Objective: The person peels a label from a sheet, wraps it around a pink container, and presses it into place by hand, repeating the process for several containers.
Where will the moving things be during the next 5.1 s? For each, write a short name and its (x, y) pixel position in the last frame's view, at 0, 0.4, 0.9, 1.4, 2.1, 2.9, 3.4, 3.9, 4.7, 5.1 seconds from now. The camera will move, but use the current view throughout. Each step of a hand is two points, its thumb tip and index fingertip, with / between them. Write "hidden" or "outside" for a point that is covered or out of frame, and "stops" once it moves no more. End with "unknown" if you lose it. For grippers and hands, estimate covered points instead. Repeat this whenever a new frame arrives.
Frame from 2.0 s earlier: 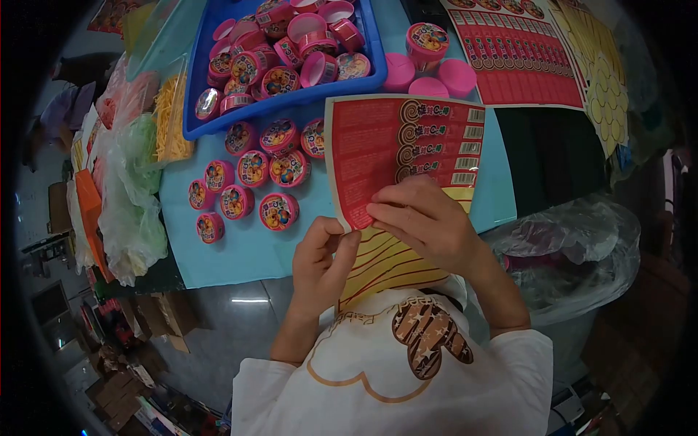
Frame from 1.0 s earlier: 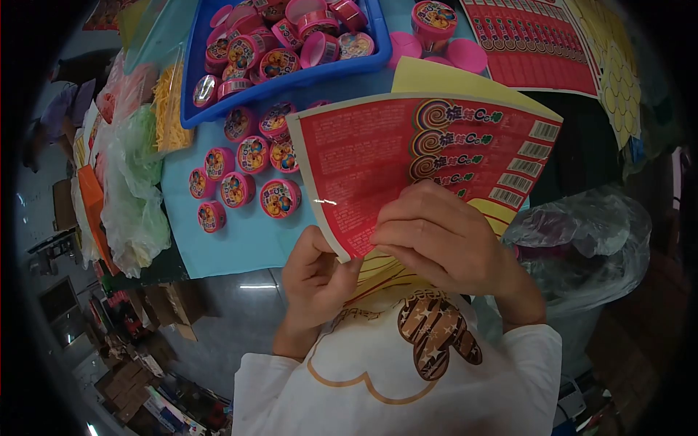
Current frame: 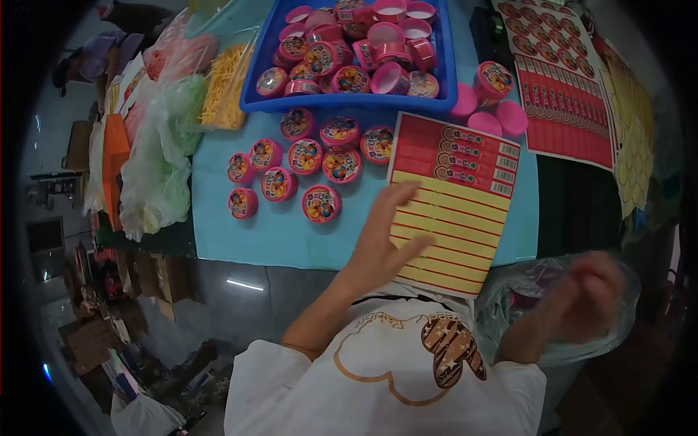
red label strip: (393, 213) (380, 199) (392, 214) (333, 316) (350, 272) (388, 230) (395, 234) (373, 226) (367, 223) hidden
pink container with cartoon lid: (297, 123) (297, 123) (294, 122) (359, 230) (377, 236) (408, 200) (407, 201) (378, 191) (368, 207) (357, 200)
left hand: (423, 214)/(412, 192) (318, 202)/(318, 185) (305, 129)/(281, 113) (307, 248)/(364, 183) (314, 245)/(377, 194) (394, 239)/(358, 153) (374, 210)/(354, 155) (341, 211)/(374, 164) (376, 226)/(361, 192) (395, 179)/(383, 169)
right hand: (560, 292)/(583, 265) (434, 220)/(432, 205) (472, 236)/(473, 225) (402, 303)/(407, 291) (427, 263)/(445, 254) (417, 243)/(449, 211) (417, 246)/(451, 216) (436, 247)/(444, 215) (469, 179)/(471, 178) (441, 179)/(442, 172)

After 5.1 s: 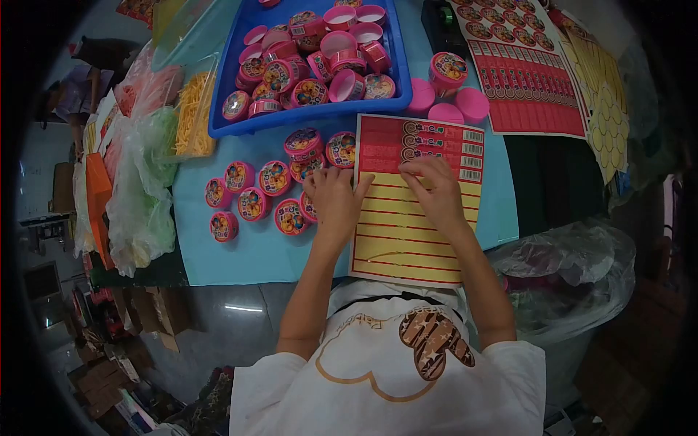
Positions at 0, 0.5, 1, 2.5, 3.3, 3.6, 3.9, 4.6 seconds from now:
red and yellow label sheet: (416, 199) (427, 207) (436, 214) (416, 199) stops
red label strip: (414, 168) (407, 192) (415, 205) (353, 193) (334, 300) (335, 285) (343, 278) (358, 257)
pink container with cartoon lid: (329, 207) (316, 201) stops
pink container with cartoon lid: (239, 175) (239, 175) (239, 175) (239, 175) (312, 240) (340, 239) (346, 241) (356, 227)
left hand: (362, 182)/(349, 174) (385, 220)/(385, 206) (386, 237)/(397, 225) (228, 188)/(216, 170) (317, 297)/(300, 202) (308, 265)/(331, 206) (309, 266)/(337, 213) (326, 255)/(336, 199)
right hand: (406, 175)/(406, 167) (407, 212)/(409, 197) (419, 218)/(419, 212) (372, 193)/(362, 180) (367, 290)/(349, 279) (368, 280)/(361, 265) (377, 274)/(373, 259) (388, 253)/(397, 241)

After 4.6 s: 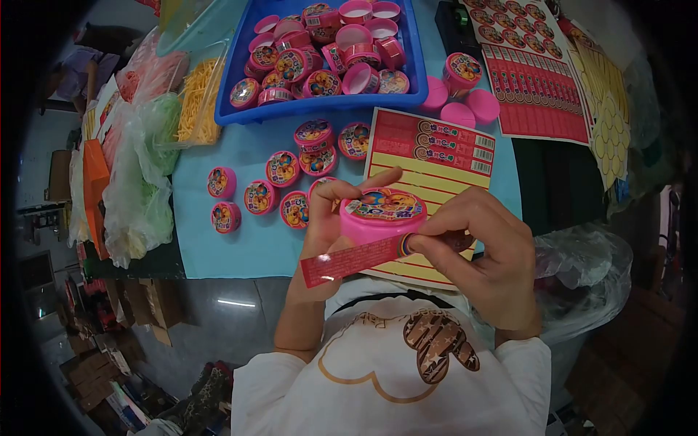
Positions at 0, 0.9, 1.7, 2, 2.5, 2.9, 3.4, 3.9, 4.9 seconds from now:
red label strip: (387, 250) (378, 218) (345, 241) (365, 220) (377, 223) (379, 247) (376, 220) (386, 223) (277, 157)
pink container with cartoon lid: (383, 219) (375, 199) (340, 212) (365, 205) (363, 208) (346, 221) (362, 213) (371, 213) (276, 165)
left hand: (358, 246)/(363, 189) (403, 228)/(345, 159) (265, 226)/(333, 168) (306, 190)/(380, 167) (323, 212)/(376, 171) (335, 248)/(345, 175) (305, 214)/(402, 193) (363, 222)/(391, 186) (359, 160)/(344, 155)
right hand: (419, 246)/(430, 233) (407, 237)/(417, 217) (413, 228)/(430, 215) (409, 227)/(426, 217) (417, 241)/(434, 210) (440, 245)/(469, 220) (419, 203)/(432, 181) (411, 220)/(410, 191) (423, 163)/(425, 157)

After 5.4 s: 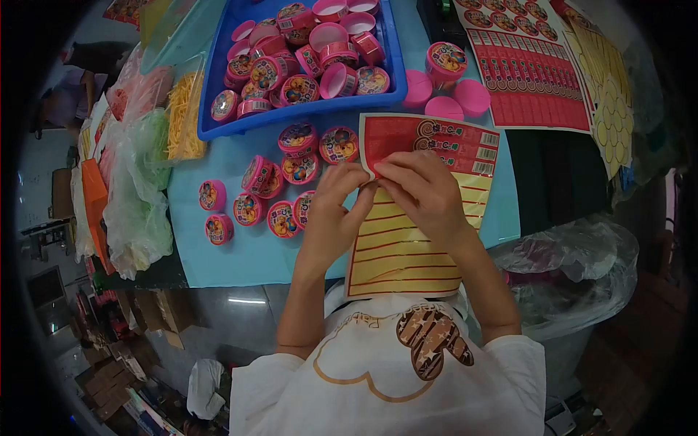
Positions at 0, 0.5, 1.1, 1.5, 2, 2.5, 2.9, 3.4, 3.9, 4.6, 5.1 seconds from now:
red and yellow label sheet: (417, 207) (428, 215) (407, 197) stops
red label strip: (420, 159) (427, 184) (351, 205) (307, 218) (291, 293) (306, 296) (313, 288) (328, 280) (345, 271) (311, 248) (317, 269)
pink container with cartoon lid: (212, 195) (212, 195) (212, 195) (212, 195) (242, 203) (321, 254) (328, 250) (333, 244) (354, 231) (302, 214) (323, 225)
left hand: (373, 189)/(369, 179) (375, 228)/(376, 219) (377, 203)/(365, 165) (255, 234)/(239, 208) (246, 230)/(225, 189) (288, 315)/(305, 231) (305, 301)/(316, 221) (330, 317)/(300, 193) (290, 239)/(275, 179) (272, 253)/(281, 190) (250, 258)/(298, 189)
right hand: (386, 184)/(387, 164) (423, 210)/(422, 203) (570, 241)/(596, 229) (357, 229)/(345, 220) (326, 285)/(309, 274) (346, 289)/(346, 280) (357, 276)/(358, 269) (355, 272)/(369, 256) (379, 259)/(394, 237) (383, 259)/(381, 233) (370, 241)/(378, 203)

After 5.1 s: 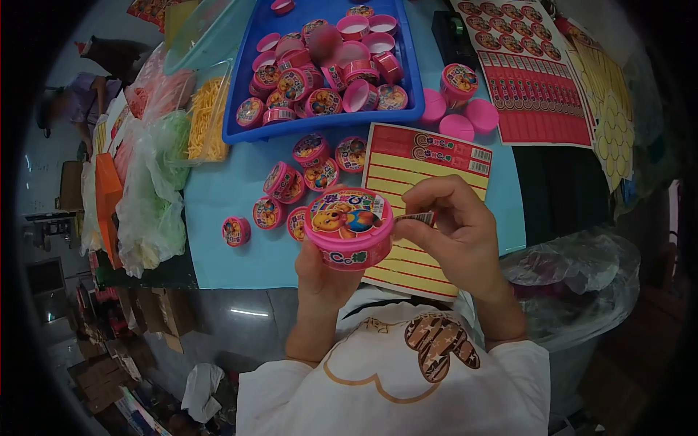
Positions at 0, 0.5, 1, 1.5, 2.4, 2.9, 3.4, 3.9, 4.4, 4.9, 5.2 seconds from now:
red and yellow label sheet: (421, 209) (421, 209) (421, 209) (421, 209) (437, 224) (440, 217) (431, 213) (425, 205) stops
red label strip: (349, 257) (367, 213) (300, 111) hidden hidden hidden hidden hidden hidden hidden hidden
red label strip: (428, 155) (428, 155) (428, 155) (428, 155) (429, 178) (475, 174) (627, 200) (563, 210) (429, 229) (374, 272) (406, 250)
pink container with cartoon lid: (348, 226) (368, 213) (301, 114) (332, 98) stops
pink container with cartoon lid: (236, 231) (236, 231) (236, 231) (236, 231) (236, 231) (236, 231) (236, 231) (236, 231) (235, 230) (322, 241) (349, 231)
left hand: (286, 245)/(331, 188) (324, 205)/(384, 195) (294, 127)/(292, 122) (377, 153)/(365, 140) (406, 212)/(404, 211) (394, 205)/(395, 212) (364, 174)/(362, 174) (402, 265)/(421, 244) (240, 236)/(222, 223) (271, 242)/(312, 207) (340, 239)/(331, 202)
right hand: (398, 233)/(407, 200) (387, 226)/(388, 196) (443, 188)/(436, 177) (451, 179)/(448, 172) (421, 209)/(423, 188) (493, 174)/(495, 166) (650, 241)/(653, 216) (400, 274)/(419, 252) (419, 216)/(410, 210) (371, 266)/(366, 248) (408, 262)/(410, 242)

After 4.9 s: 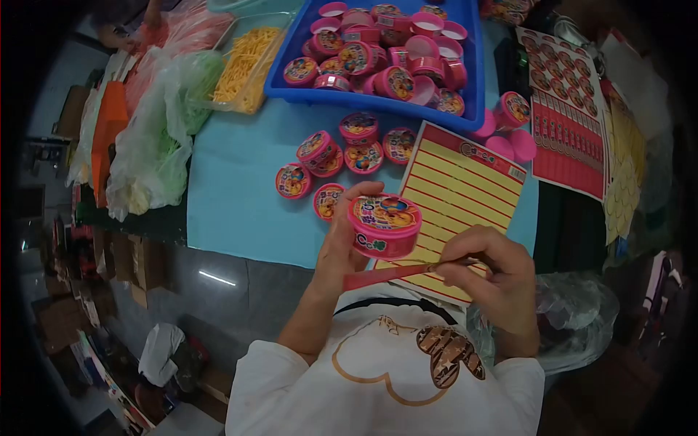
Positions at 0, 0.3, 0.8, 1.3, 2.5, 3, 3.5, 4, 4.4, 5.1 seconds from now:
red label strip: (425, 268) (479, 252) (532, 237) (513, 233) (505, 228) (508, 222) (486, 215) (496, 223) (501, 240) (509, 262)
pink container with cartoon lid: (366, 201) (366, 201) (366, 201) (366, 201) (308, 192) (296, 193) stops
pink container with cartoon lid: (317, 150) (317, 150) (317, 150) (310, 137) (311, 120) stops
pink container with cartoon lid: (384, 226) (420, 222) (244, 185) stops
pink container with cartoon lid: (400, 145) (400, 145) (400, 145) (400, 145) (400, 145) (400, 145) (404, 146) (390, 187) stops
plain pink container: (498, 148) (498, 148) (498, 148) (498, 148) (498, 148) (498, 148) (498, 148) (498, 148) (498, 148) (518, 153)
left hand: (334, 215)/(376, 187) (411, 228)/(403, 187) (299, 192)/(281, 169) (325, 157)/(314, 128) (320, 217)/(304, 179) (387, 166)/(378, 117) (401, 165)/(412, 128) (365, 155)/(349, 118) (366, 161)/(360, 126) (522, 174)/(531, 142)
right hand: (447, 263)/(449, 244) (491, 264)/(499, 247) (535, 224)/(538, 218) (519, 221)/(520, 216) (512, 216)/(511, 213) (515, 213)/(514, 210) (491, 206)/(485, 204) (500, 217)/(497, 214) (499, 235)/(502, 229) (504, 248)/(506, 245)

